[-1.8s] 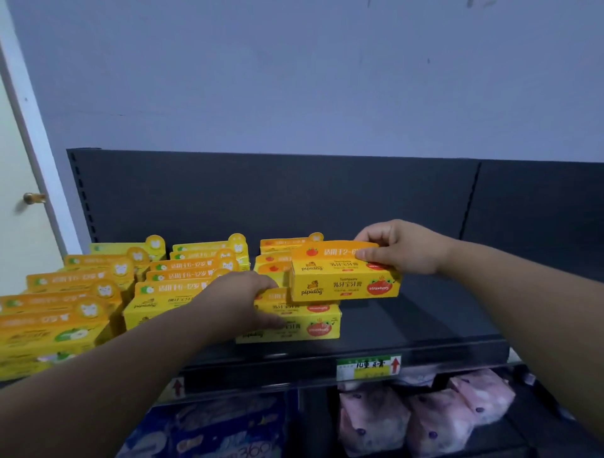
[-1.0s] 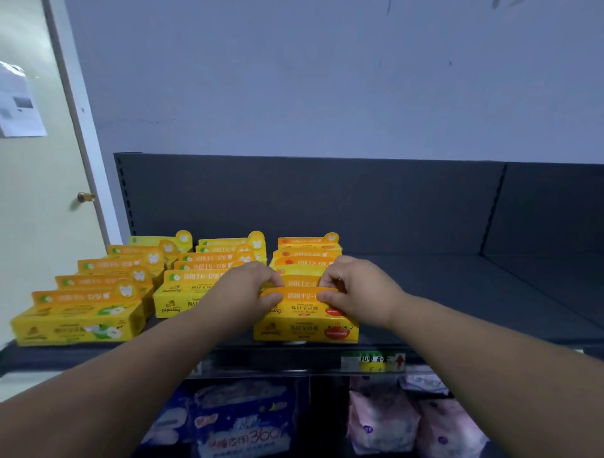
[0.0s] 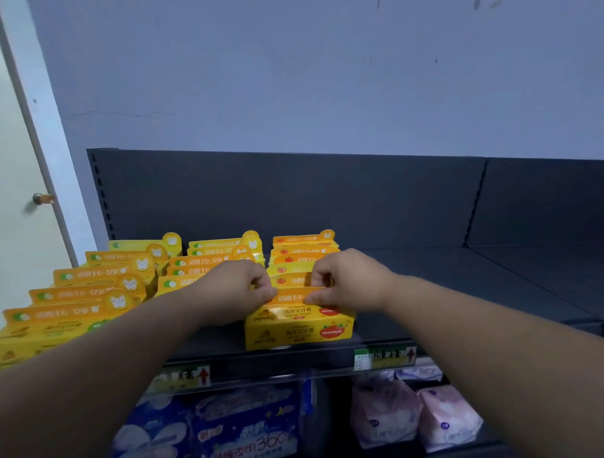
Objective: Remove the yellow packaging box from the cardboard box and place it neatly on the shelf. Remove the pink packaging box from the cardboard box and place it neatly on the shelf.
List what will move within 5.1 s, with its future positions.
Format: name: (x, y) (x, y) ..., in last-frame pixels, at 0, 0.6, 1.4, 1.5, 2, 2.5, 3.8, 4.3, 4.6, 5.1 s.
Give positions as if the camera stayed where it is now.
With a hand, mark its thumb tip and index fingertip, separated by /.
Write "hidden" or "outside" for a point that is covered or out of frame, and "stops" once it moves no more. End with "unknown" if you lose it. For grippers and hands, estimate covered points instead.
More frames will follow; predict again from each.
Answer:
yellow toothpaste box: (299, 309) (292, 312) (284, 312) stops
yellow toothpaste box: (299, 333) (293, 337) (285, 337) stops
left hand: (276, 284)/(270, 292) (223, 301)/(225, 283) (275, 253)/(275, 236) (295, 256)/(296, 239) (548, 341)/(529, 303) outside outside outside outside outside
right hand: (302, 298)/(317, 292) (268, 302)/(277, 306) (304, 262)/(320, 235) (322, 265)/(339, 236) outside outside outside outside outside outside

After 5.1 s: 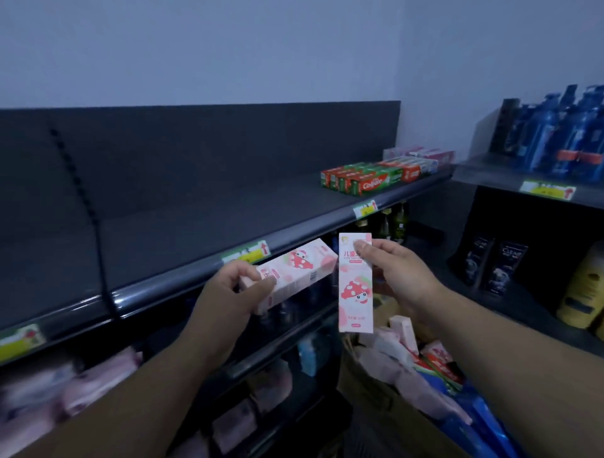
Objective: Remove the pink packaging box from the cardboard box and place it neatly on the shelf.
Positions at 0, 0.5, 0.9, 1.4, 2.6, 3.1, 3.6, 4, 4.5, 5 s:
pink strawberry toothpaste box: (293, 272) outside outside outside outside outside outside outside stops
pink strawberry toothpaste box: (356, 282) outside outside outside outside outside outside outside stops
left hand: (281, 279)/(261, 286) outside outside outside outside outside outside outside outside outside/(303, 364)
right hand: (355, 243)/(352, 255) outside outside outside outside outside outside outside outside/(24, 247) outside/(486, 413)

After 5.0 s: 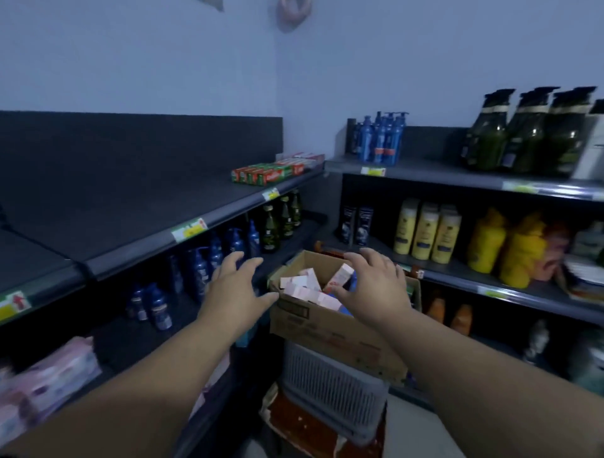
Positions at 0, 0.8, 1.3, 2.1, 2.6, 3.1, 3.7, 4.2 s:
pink strawberry toothpaste box: hidden (303, 289) (302, 281) (289, 249) (26, 202) outside outside outside
pink strawberry toothpaste box: hidden (323, 295) (320, 295) (337, 245) (172, 220) outside outside outside
left hand: (279, 290)/(260, 254) (306, 289)/(296, 275) (303, 282)/(302, 270) (280, 276)/(277, 267) outside unknown
right hand: (330, 280)/(344, 250) (328, 292)/(328, 275) (323, 304)/(318, 289) (338, 260)/(352, 240) (185, 224)/(199, 203) outside outside outside

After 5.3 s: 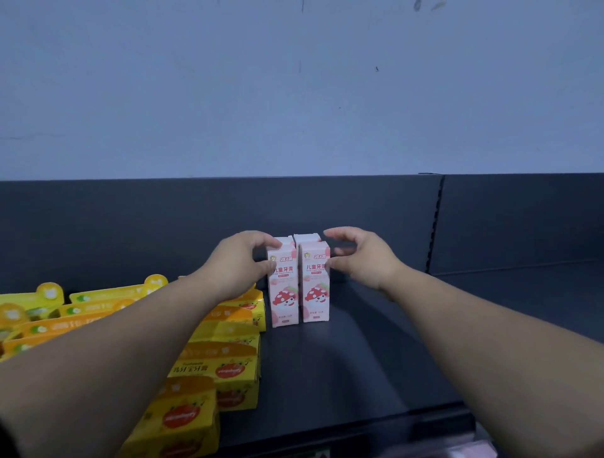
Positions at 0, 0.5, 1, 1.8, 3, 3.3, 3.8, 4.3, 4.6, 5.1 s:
pink strawberry toothpaste box: (315, 282) (314, 259) stops
left hand: (275, 257)/(280, 237) (359, 311)/(357, 269) outside unknown
right hand: (327, 262)/(322, 235) (390, 322)/(402, 281) outside unknown

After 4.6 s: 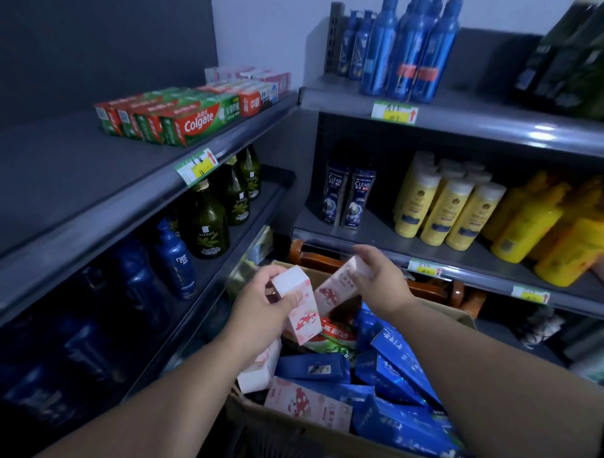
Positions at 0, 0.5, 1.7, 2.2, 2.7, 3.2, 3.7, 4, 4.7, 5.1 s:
pink strawberry toothpaste box: (298, 305) (316, 337) hidden hidden hidden hidden hidden hidden hidden hidden
pink strawberry toothpaste box: (341, 285) (434, 352) hidden hidden hidden hidden hidden hidden hidden hidden
left hand: (295, 294)/(295, 275) (313, 339)/(283, 296) unknown
right hand: (351, 268)/(352, 245) (460, 276)/(443, 269) unknown

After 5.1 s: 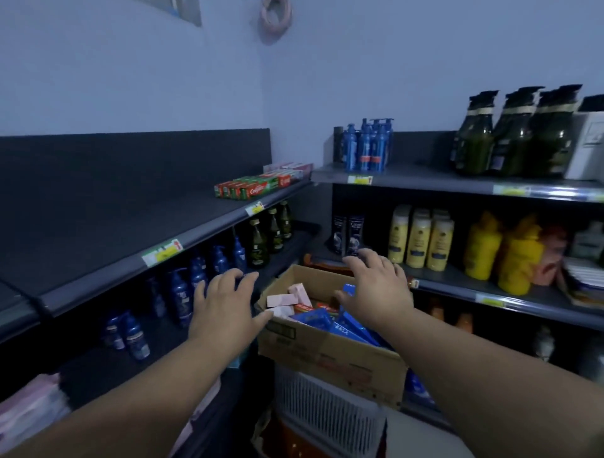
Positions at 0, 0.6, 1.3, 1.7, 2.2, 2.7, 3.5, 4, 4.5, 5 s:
pink strawberry toothpaste box: (281, 300) (281, 300) (281, 300) (281, 300) (282, 289) (279, 277) (268, 253) (245, 247) (78, 266) outside
pink strawberry toothpaste box: hidden (278, 313) (278, 313) (278, 313) (278, 313) (276, 312) (295, 281) (297, 247) (173, 251) outside
left hand: (275, 302)/(256, 262) (281, 291)/(272, 271) (285, 297)/(283, 282) (275, 305)/(274, 293) (281, 293)/(283, 280) (274, 278)/(275, 267) (264, 254)/(259, 244) (241, 237)/(235, 228) (54, 238)/(45, 227) unknown
right hand: (332, 286)/(343, 253) (322, 293)/(332, 275) (297, 299)/(301, 286) (293, 298)/(287, 285) (286, 290)/(284, 282) (282, 310)/(273, 302) (303, 290)/(294, 275) (299, 246)/(301, 237) (177, 231)/(174, 223) outside

